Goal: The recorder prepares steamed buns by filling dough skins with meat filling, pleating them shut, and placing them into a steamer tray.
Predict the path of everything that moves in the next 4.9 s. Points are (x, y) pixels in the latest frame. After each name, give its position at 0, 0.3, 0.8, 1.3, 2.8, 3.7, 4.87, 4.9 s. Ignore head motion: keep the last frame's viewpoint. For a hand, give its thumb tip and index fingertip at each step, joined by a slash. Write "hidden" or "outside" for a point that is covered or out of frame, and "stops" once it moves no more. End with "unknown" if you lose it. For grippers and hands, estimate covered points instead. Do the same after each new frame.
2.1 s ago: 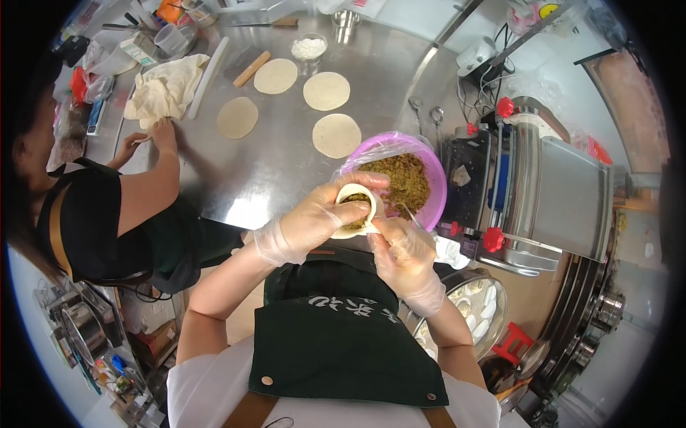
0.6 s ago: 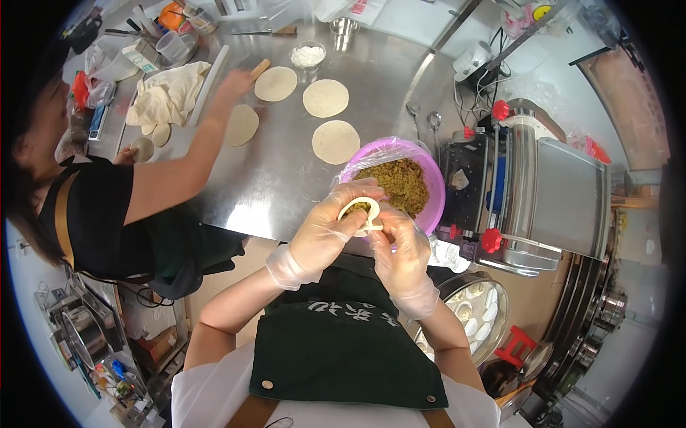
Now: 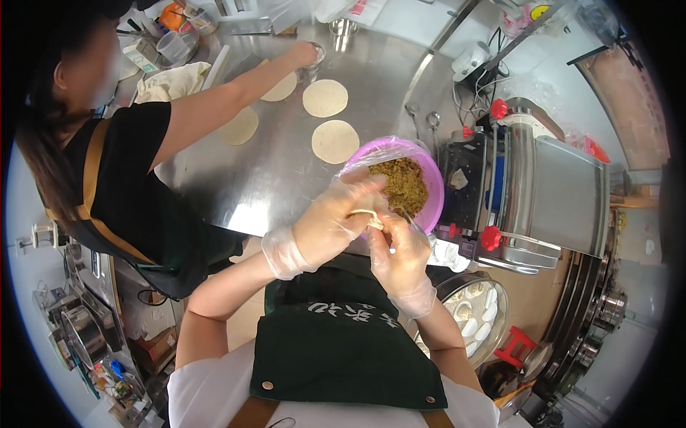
filled dough bun: (367, 216) (368, 212) (372, 209) (369, 201) (403, 235) (408, 230) (312, 222) (312, 223)
left hand: (375, 216)/(388, 196) (371, 208)/(380, 184) (370, 212)/(386, 181) (364, 210)/(375, 179) (399, 178)/(443, 214) (397, 199)/(433, 208) (287, 224)/(300, 194) (290, 225)/(305, 195)
right hand: (371, 228)/(378, 213) (373, 226)/(381, 212) (375, 218)/(382, 203) (369, 217)/(374, 202) (420, 246)/(420, 229) (413, 249)/(427, 236) (309, 242)/(335, 215) (312, 243)/(336, 216)

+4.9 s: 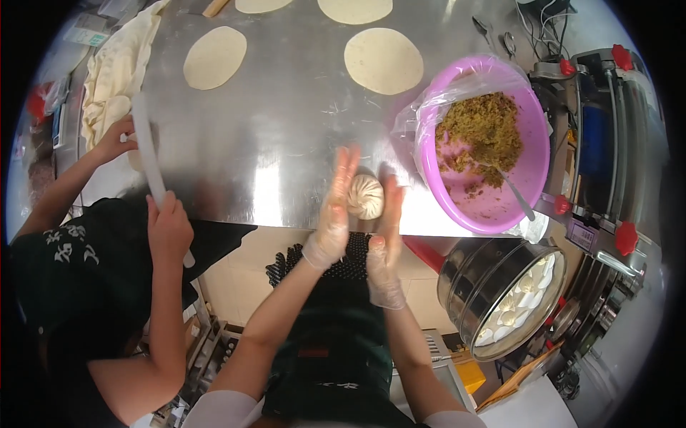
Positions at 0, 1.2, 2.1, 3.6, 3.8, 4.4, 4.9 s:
filled dough bun: (364, 197) (369, 197) (375, 197) stops
left hand: (336, 214)/(347, 150) (341, 229)/(351, 160) (343, 220)/(359, 165) (384, 229)/(349, 170) (391, 234)/(356, 164) (373, 220)/(365, 187) (375, 219)/(370, 192)
right hand: (371, 235)/(401, 180) (417, 230)/(400, 166) (413, 227)/(397, 168) (402, 238)/(404, 214) (404, 239)/(402, 217) (394, 238)/(397, 208) (404, 232)/(411, 202)

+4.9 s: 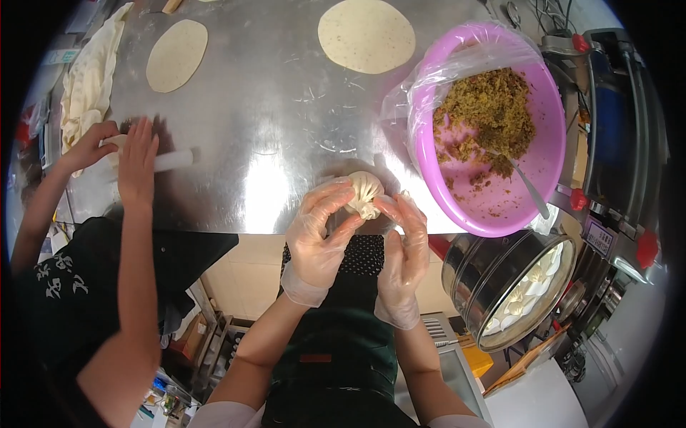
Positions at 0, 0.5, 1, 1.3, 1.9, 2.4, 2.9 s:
left hand: (362, 220)/(353, 192) (362, 221)/(354, 194) (365, 224)/(354, 192) (345, 238)/(341, 154) (328, 253)/(339, 162) (299, 225)/(296, 155) (311, 210)/(299, 166)
right hand: (396, 234)/(402, 200) (398, 227)/(403, 195) (397, 227)/(408, 193) (392, 232)/(400, 168) (408, 247)/(401, 171) (408, 229)/(415, 182) (497, 214)/(511, 198)

